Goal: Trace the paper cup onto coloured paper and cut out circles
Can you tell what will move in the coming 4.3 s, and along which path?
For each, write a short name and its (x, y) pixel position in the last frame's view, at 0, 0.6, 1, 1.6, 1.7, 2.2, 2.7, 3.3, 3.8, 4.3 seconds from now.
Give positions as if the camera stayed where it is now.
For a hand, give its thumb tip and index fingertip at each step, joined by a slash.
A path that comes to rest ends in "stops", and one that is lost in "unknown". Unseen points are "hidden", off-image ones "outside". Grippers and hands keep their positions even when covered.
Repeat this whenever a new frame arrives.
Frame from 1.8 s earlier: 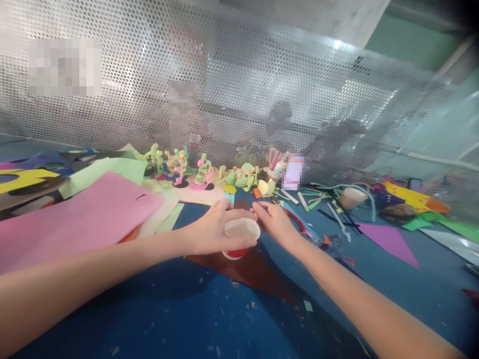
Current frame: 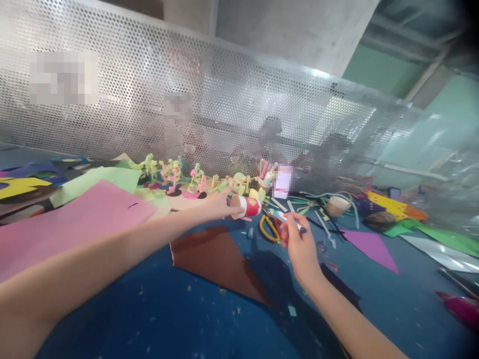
red and white paper cup: (247, 207) (257, 202) (265, 196) (282, 199) (281, 199) (268, 194) (262, 203) stops
white marker pen: (288, 221) (298, 217) (299, 216) (301, 218) (300, 219) (293, 221) (277, 229) (275, 234) (266, 229) (250, 237)
small translucent pen cap: (250, 233) (250, 233) (250, 233) (250, 233) (250, 233) (250, 233) (250, 233) (245, 229) (246, 226) (230, 226)
left hand: (244, 210)/(238, 196) (259, 200)/(258, 184) (271, 194)/(266, 181) (285, 197)/(285, 189) (281, 196)/(282, 189) (262, 195)/(260, 191) (250, 221)/(256, 217) (244, 231)/(244, 230) (245, 228)/(244, 228) (231, 205)/(236, 221)
right hand: (288, 215)/(286, 218) (292, 217)/(290, 217) (295, 216)/(291, 217) (296, 217)/(291, 217) (293, 218)/(289, 218) (287, 219)/(283, 220) (285, 222)/(274, 227) (279, 225)/(284, 239) (274, 222)/(270, 230) (252, 235)/(246, 247)

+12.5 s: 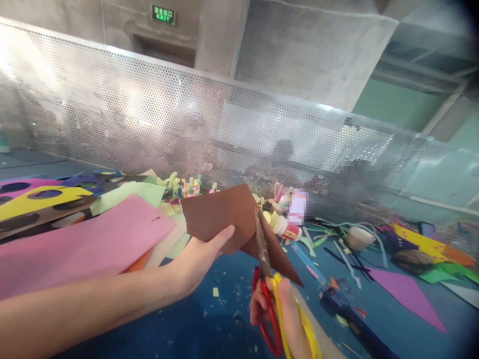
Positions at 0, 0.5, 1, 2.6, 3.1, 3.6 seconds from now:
brown paper sheet: (232, 221) (231, 222) (231, 222) (229, 221) (236, 210) (226, 213)
red and yellow scissors: (268, 277) (269, 279) (271, 278) (274, 287) (271, 276) (259, 280)
left hand: (233, 225)/(224, 208) (232, 225)/(221, 208) (232, 228)/(223, 213) (228, 226)/(229, 216) (232, 216)/(239, 208) (237, 225)/(234, 234)
right hand: (257, 286)/(248, 281) (256, 290)/(248, 286) (288, 277)/(261, 311) (285, 287)/(270, 320) (280, 276)/(266, 317) (275, 277)/(255, 314)

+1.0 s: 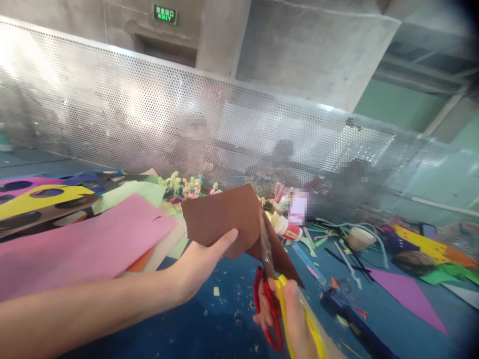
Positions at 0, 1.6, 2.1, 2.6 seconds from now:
brown paper sheet: (232, 221) (230, 220) (237, 209) (227, 212)
red and yellow scissors: (272, 278) (275, 287) (272, 276) (259, 280)
left hand: (234, 228)/(224, 213) (229, 226)/(230, 216) (234, 215)/(241, 207) (238, 224)/(236, 234)
right hand: (289, 277)/(262, 310) (286, 287)/(270, 320) (281, 276)/(267, 317) (276, 276)/(256, 314)

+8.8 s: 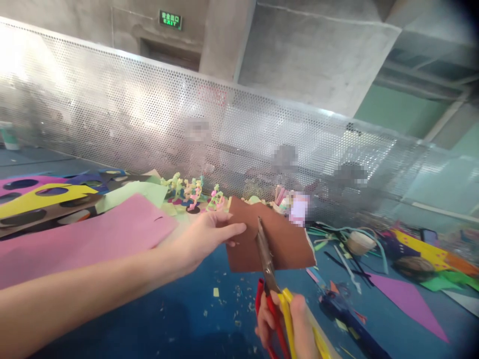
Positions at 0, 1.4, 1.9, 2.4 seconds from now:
brown paper sheet: (268, 240) (270, 245) (265, 248) (271, 255)

